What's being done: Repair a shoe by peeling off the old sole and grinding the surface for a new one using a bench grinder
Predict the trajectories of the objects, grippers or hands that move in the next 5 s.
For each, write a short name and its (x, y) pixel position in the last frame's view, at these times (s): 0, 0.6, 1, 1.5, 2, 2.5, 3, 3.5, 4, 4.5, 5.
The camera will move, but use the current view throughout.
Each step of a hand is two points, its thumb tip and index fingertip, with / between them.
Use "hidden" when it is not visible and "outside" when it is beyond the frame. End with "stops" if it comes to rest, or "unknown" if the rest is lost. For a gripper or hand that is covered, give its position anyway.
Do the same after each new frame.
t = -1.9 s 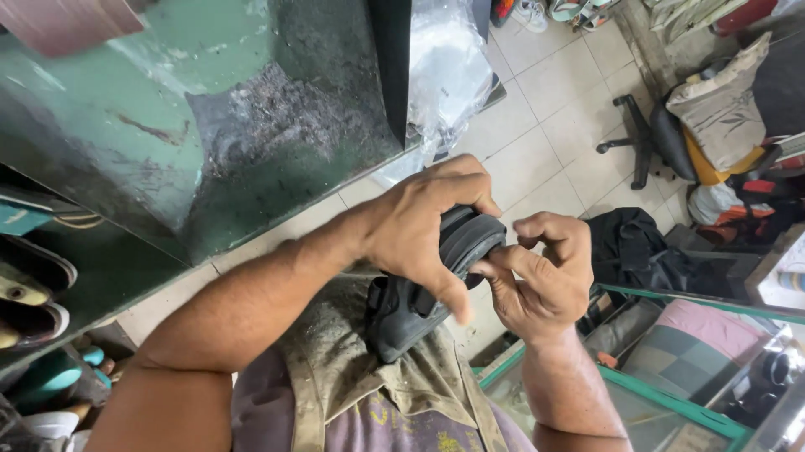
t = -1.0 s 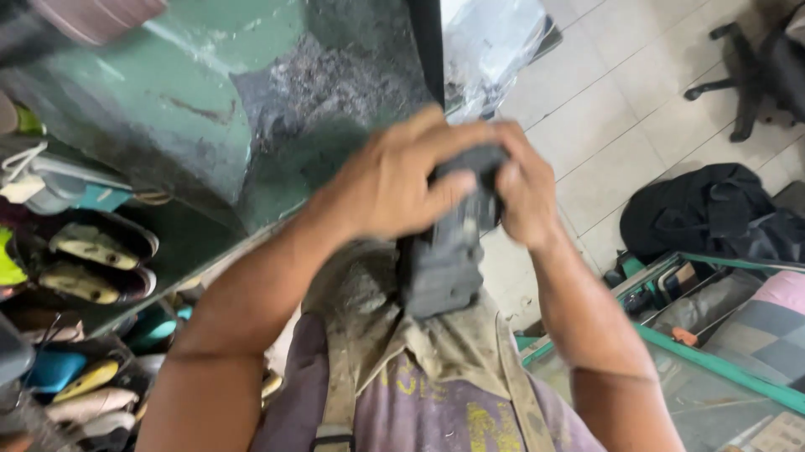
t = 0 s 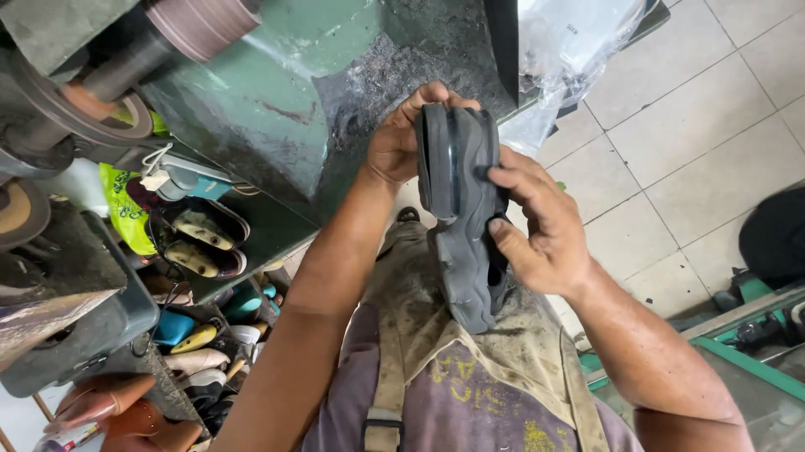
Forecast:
dark grey sandal-style shoe: (468, 216) (463, 207) (477, 214) (466, 223) (477, 227) (477, 225) (476, 224) (455, 214) (389, 197) (390, 168) (401, 150)
U-shaped dark rubber heel piece: (450, 161) (464, 156) (437, 196) (477, 174) (503, 183) (506, 188) (504, 185) (480, 175) (369, 152) (364, 152) (371, 128)
left hand: (421, 139)/(444, 97) (417, 143)/(443, 100) (470, 142)/(489, 103) (486, 127)/(486, 134) (532, 124)/(511, 134) (555, 120)/(506, 139) (555, 105)/(490, 132) (511, 124)/(487, 123) (361, 115)/(357, 114) (347, 123)/(342, 122) (359, 96)/(342, 88)
right hand: (493, 220)/(493, 173) (449, 220)/(497, 162) (518, 190)/(492, 140) (526, 211)/(522, 188) (513, 217)/(526, 203) (520, 232)/(524, 196) (522, 220)/(526, 191) (498, 208)/(500, 174) (433, 243)/(434, 176) (417, 175)/(414, 141) (397, 132)/(398, 104)

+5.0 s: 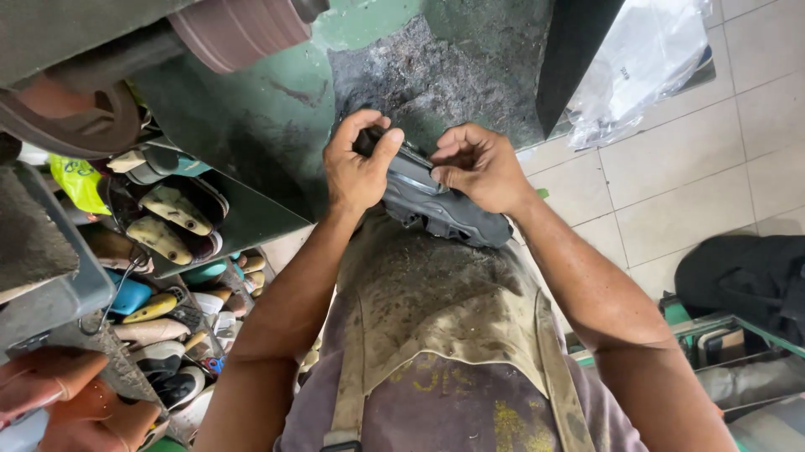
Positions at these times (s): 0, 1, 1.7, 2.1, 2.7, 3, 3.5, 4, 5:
dark grey sandal-style shoe: (434, 201) (449, 194) (454, 201) (446, 190) (469, 135) (397, 144) stops
U-shaped dark rubber heel piece: (405, 167) (384, 179) (386, 180) (383, 170) (353, 169) (331, 171) (324, 150) (347, 98) (344, 78)
left hand: (400, 132)/(381, 115) (367, 163)/(348, 156) (383, 181)/(353, 156) (375, 165)/(352, 154) (317, 170)/(328, 172) (289, 169)/(329, 160) (338, 153)/(333, 137) (363, 130)/(351, 106) (351, 100)/(335, 69)
right hand: (432, 176)/(439, 144) (453, 174)/(452, 164) (467, 190)/(464, 180) (461, 182)/(461, 170) (455, 105)/(459, 98) (352, 174)/(336, 159) (328, 164)/(335, 157) (339, 69)/(342, 63) (349, 22)/(332, 0)

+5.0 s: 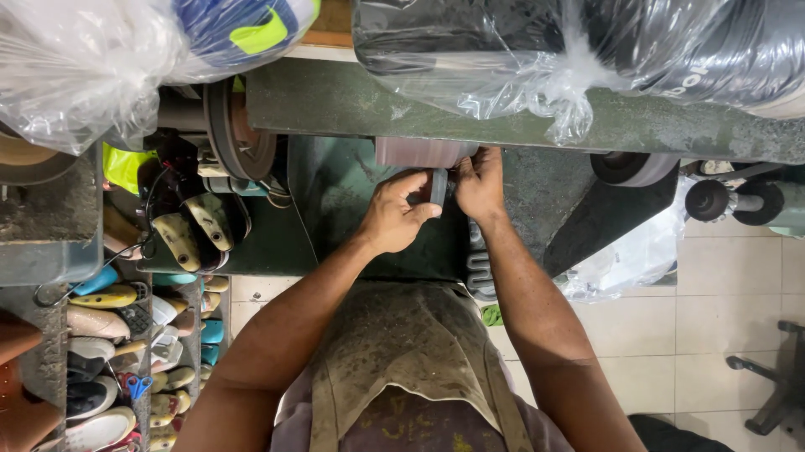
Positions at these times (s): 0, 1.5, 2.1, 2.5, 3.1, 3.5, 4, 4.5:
left hand: (442, 205)/(440, 179) (434, 208)/(426, 176) (431, 207)/(426, 177) (433, 207)/(434, 182) (452, 201)/(447, 191) (451, 198)/(445, 187) (458, 201)/(453, 186) (451, 204)/(443, 191)
right hand: (456, 149)/(453, 131) (441, 160)/(446, 145) (445, 156)/(448, 143) (450, 147)/(454, 137) (464, 162)/(450, 163) (461, 160)/(447, 156) (466, 161)/(450, 155) (455, 155)/(458, 156)

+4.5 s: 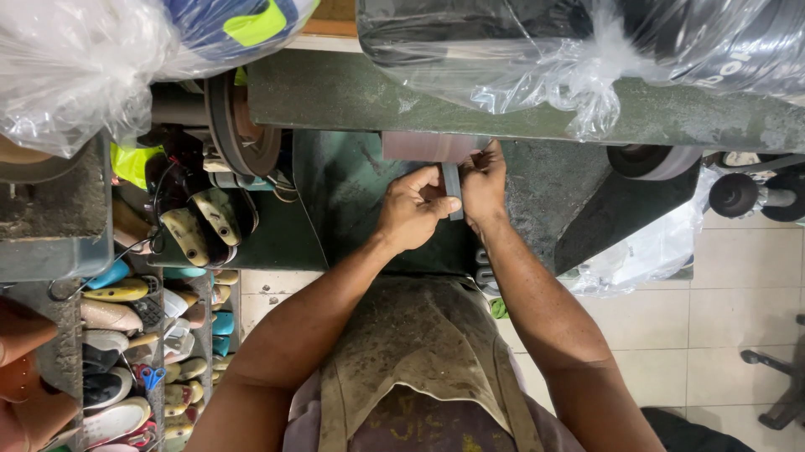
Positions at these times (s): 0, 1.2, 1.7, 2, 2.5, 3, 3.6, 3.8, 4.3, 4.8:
U-shaped dark rubber heel piece: (453, 188) (464, 206) (467, 203) stops
left hand: (459, 198)/(452, 185) (444, 209)/(453, 189) (438, 196)/(456, 176) (441, 203)/(455, 179) (445, 205)/(458, 183) (439, 199)/(454, 172) (445, 200)/(459, 179) (447, 202)/(462, 180) (446, 202)/(457, 168) (444, 201)/(454, 168)
right hand: (464, 148)/(468, 149) (488, 182)/(502, 161) (491, 161)/(496, 151) (490, 172)/(499, 154) (492, 180)/(506, 156) (490, 166)/(502, 147) (493, 185)/(509, 164) (497, 184)/(511, 162) (492, 181)/(504, 162) (491, 180)/(505, 158)

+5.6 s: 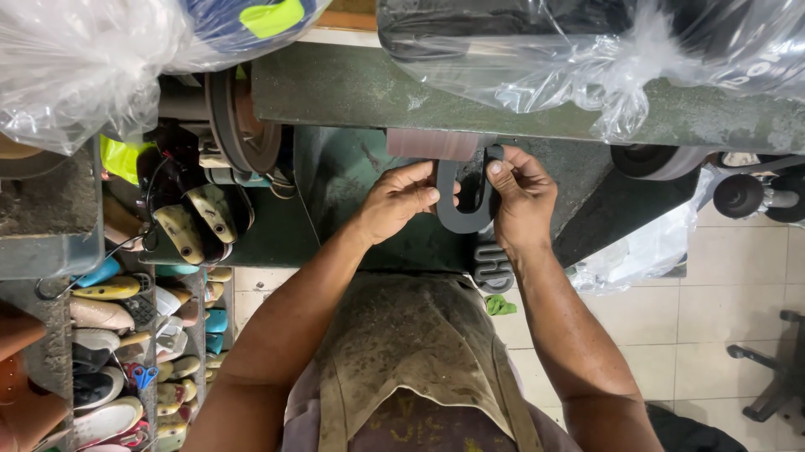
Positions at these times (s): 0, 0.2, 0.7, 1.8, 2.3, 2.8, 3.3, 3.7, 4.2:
U-shaped dark rubber heel piece: (465, 201) (463, 199) (462, 197) (470, 215) (464, 206) (458, 198) (458, 193) (458, 190) (473, 256)
left hand: (443, 193)/(452, 160) (444, 198)/(453, 165) (443, 199)/(454, 169) (465, 252)/(463, 219) (445, 211)/(452, 186) (436, 194)/(445, 165) (438, 197)/(441, 166) (431, 198)/(432, 168) (442, 249)/(442, 225)
right hand: (489, 163)/(495, 150) (489, 169)/(499, 152) (490, 179)/(505, 157) (473, 201)/(480, 184) (490, 200)/(513, 175) (485, 171)/(499, 151) (484, 177)/(500, 153) (483, 179)/(500, 155) (478, 250)/(484, 238)

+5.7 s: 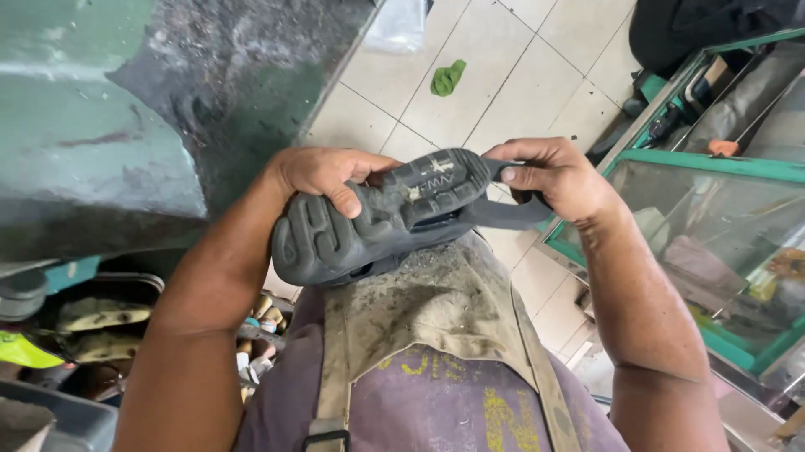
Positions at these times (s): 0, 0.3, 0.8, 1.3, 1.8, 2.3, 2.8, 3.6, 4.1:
dark grey sandal-style shoe: (377, 216) (515, 267) (545, 310) (509, 303) (476, 295) (726, 302) (619, 312) (481, 206) (582, 287)
U-shaped dark rubber heel piece: (507, 201) (545, 245) (545, 253) (523, 250) (502, 251) (593, 145) (561, 145) hidden hidden
left hand: (362, 221)/(418, 194) (455, 254)/(495, 225) (473, 265)/(504, 245) (460, 270)/(488, 251) (469, 271)/(462, 249) (513, 252)/(508, 153) (555, 238)/(603, 135) (423, 130)/(433, 52) (522, 206)/(551, 102)
right hand: (501, 177)/(489, 163) (536, 198)/(517, 216) (554, 255)/(546, 194) (526, 260)/(519, 190) (509, 220)/(495, 185) (630, 231)/(784, 155) (560, 253)/(611, 172) (505, 162)/(499, 106) (548, 198)/(579, 137)

